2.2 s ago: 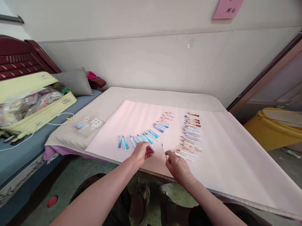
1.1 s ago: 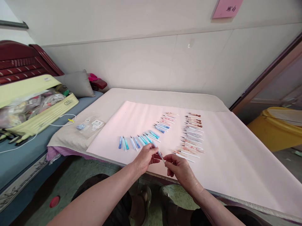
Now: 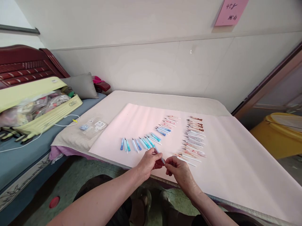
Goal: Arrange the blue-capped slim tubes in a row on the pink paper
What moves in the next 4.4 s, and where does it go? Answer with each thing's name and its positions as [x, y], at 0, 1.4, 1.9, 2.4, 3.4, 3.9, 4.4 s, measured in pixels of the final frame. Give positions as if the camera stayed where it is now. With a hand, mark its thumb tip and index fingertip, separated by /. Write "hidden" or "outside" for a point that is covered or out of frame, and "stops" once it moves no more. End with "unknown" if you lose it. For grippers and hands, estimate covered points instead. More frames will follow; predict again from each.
white pen refill: [164, 162] [110, 124] [114, 128] [149, 142] hidden hidden hidden
pale translucent pen barrel: [158, 154] [103, 125] [107, 129] [140, 136] [148, 140] [152, 142] [152, 141]
blue pen cap tube: [122, 144] hidden [122, 145] [157, 153] [161, 154] [163, 155] [164, 154]
left hand: [163, 153]/[159, 154] [106, 123]/[105, 123] [111, 126]/[109, 126] [142, 135]/[141, 136] [152, 139]/[151, 141] [155, 142]/[155, 144] [157, 142]/[157, 143]
right hand: [165, 164]/[165, 164] [118, 149]/[118, 149] [128, 147]/[128, 144] [164, 158]/[161, 156] [168, 161]/[162, 160] [169, 161]/[163, 160] [164, 158]/[162, 160]

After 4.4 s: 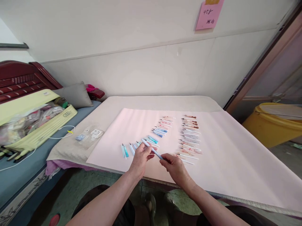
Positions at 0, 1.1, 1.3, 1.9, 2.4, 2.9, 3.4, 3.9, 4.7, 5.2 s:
blue pen cap tube: [159, 156] [155, 157] [155, 158] [160, 165] [159, 157] [157, 157] [156, 157] [157, 157] [159, 162] [154, 156]
left hand: [152, 145]/[152, 146] [149, 144]/[150, 146] [150, 145]/[149, 146] [153, 149]/[153, 148] [156, 151]/[157, 151] [154, 150]/[153, 147] [152, 147]/[150, 145] [153, 148]/[150, 147] [153, 149]/[153, 149] [150, 146]/[150, 144]
right hand: [161, 161]/[160, 163] [158, 162]/[159, 169] [159, 162]/[159, 169] [160, 161]/[156, 165] [161, 156]/[160, 162] [159, 157]/[158, 162] [158, 156]/[157, 162] [160, 157]/[158, 162] [163, 153]/[158, 159] [158, 163]/[155, 155]

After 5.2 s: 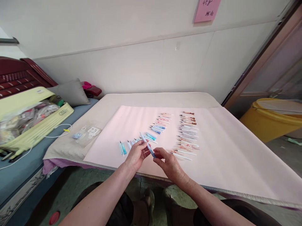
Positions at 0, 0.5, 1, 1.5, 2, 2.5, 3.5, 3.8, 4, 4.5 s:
pale translucent pen barrel: [144, 139] [147, 139] [145, 139] [144, 141] [145, 144] [142, 142] [149, 144] [148, 145] [148, 147] [148, 148]
blue pen cap tube: [152, 153] [153, 154] [154, 153] [155, 153] [153, 155] [152, 155] [157, 153] [162, 160] [156, 154] [156, 155]
left hand: [148, 143]/[148, 141] [151, 145]/[151, 142] [152, 145]/[150, 145] [152, 146]/[151, 146] [152, 148]/[151, 148] [147, 142]/[148, 144] [152, 146]/[153, 144] [153, 147]/[153, 147] [153, 147]/[150, 149] [151, 145]/[150, 146]
right hand: [156, 159]/[153, 152] [156, 161]/[153, 157] [158, 160]/[159, 158] [157, 157]/[158, 155] [154, 157]/[154, 160] [155, 157]/[154, 163] [156, 155]/[158, 161] [158, 154]/[157, 161] [156, 156]/[161, 165] [156, 156]/[160, 164]

